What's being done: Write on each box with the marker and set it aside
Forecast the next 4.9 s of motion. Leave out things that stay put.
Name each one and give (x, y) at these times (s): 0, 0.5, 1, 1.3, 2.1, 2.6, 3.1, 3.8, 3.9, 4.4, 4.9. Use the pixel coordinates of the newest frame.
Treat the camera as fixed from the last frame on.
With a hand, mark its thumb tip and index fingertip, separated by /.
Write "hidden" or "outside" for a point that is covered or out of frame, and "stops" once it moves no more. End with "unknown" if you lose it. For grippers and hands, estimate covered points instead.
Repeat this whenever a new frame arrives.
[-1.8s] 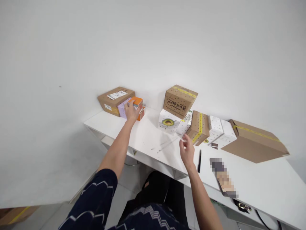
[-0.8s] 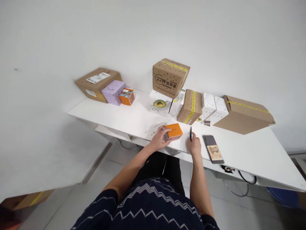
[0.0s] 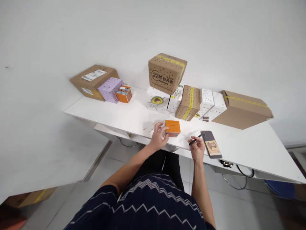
small orange and white box: (173, 128) (173, 128) (172, 128) (173, 128) (173, 126) (172, 126) (158, 118) (170, 130) stops
black marker: (196, 140) (198, 140) (200, 139) (200, 137) (193, 128) (194, 129) (181, 129) (196, 133) (193, 130) (185, 127) (183, 126)
left hand: (166, 135)/(168, 128) (168, 137)/(169, 128) (167, 135)/(168, 128) (169, 135)/(169, 129) (175, 137)/(179, 129) (175, 133)/(176, 128) (153, 120)/(152, 118) (167, 134)/(168, 132) (170, 137)/(172, 133) stops
right hand: (191, 141)/(195, 139) (204, 140)/(200, 142) (195, 133)/(197, 135) (194, 131)/(194, 127) (183, 123)/(182, 126) (185, 123)/(184, 126) (177, 122)/(175, 120) (188, 127)/(184, 127) (183, 125)/(181, 125) (176, 126)/(175, 129) (175, 125)/(174, 129)

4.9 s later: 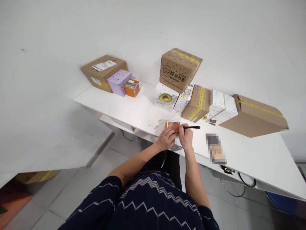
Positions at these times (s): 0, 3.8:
black marker: (190, 127) (196, 130)
smartphone with picture case: (216, 149) (180, 145)
right hand: (182, 125)/(179, 128) (188, 141)/(175, 137)

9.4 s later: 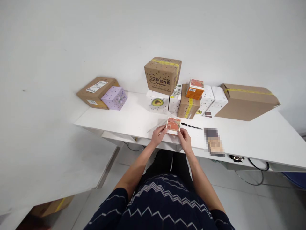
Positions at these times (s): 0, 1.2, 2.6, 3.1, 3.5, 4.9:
black marker: (191, 126) (190, 124) (188, 118) (191, 118) (193, 131) (190, 128)
smartphone with picture case: (214, 142) (214, 142) (214, 142) (214, 142) (214, 142) (174, 142)
right hand: (179, 132)/(178, 130) (197, 129)/(195, 128) (180, 117)/(178, 120) (181, 117)/(180, 119) (195, 129)/(193, 124) (182, 135)/(169, 135)

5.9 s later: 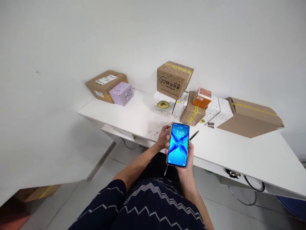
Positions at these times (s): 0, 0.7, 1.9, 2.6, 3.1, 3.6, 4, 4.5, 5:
small orange box with blue panel: hidden (178, 130) hidden (225, 97) stops
lilac patterned box: (121, 93) (121, 93) (121, 93) (124, 92) (138, 118) (162, 125) (171, 125) (175, 129) (176, 132)
smartphone with picture case: (178, 145) (208, 146) (209, 151) stops
left hand: (172, 133)/(175, 128) (173, 136)/(174, 128) (168, 131)/(168, 125) (127, 97)/(117, 92) (137, 125)/(128, 114) (158, 130)/(153, 112) (169, 134)/(162, 115) (168, 130)/(168, 127) (169, 131)/(169, 127)
right hand: (187, 139)/(173, 135) (202, 146)/(208, 143) unknown

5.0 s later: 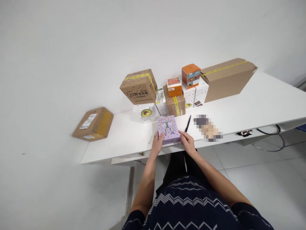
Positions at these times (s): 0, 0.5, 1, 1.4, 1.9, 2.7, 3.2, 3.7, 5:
lilac patterned box: (169, 130) (167, 131) (166, 134) (165, 130) (163, 129) (163, 129) (164, 129) (162, 129) (166, 130)
black marker: (188, 124) (187, 124) (198, 114) (183, 119) (185, 118) (184, 116) (185, 116) (182, 116) (190, 121)
left hand: (163, 132)/(162, 128) (163, 133)/(161, 127) (168, 134)/(169, 135) (175, 134)/(173, 139) (174, 135)/(170, 138) (175, 136)/(172, 140) (176, 137)/(174, 141) stops
right hand: (182, 135)/(178, 132) (188, 127)/(185, 127) (195, 114)/(196, 115) (175, 117)/(175, 116) (176, 117)/(178, 118) (175, 117)/(175, 119) (175, 117)/(175, 119) (173, 118)/(174, 119) (187, 128)/(190, 131)

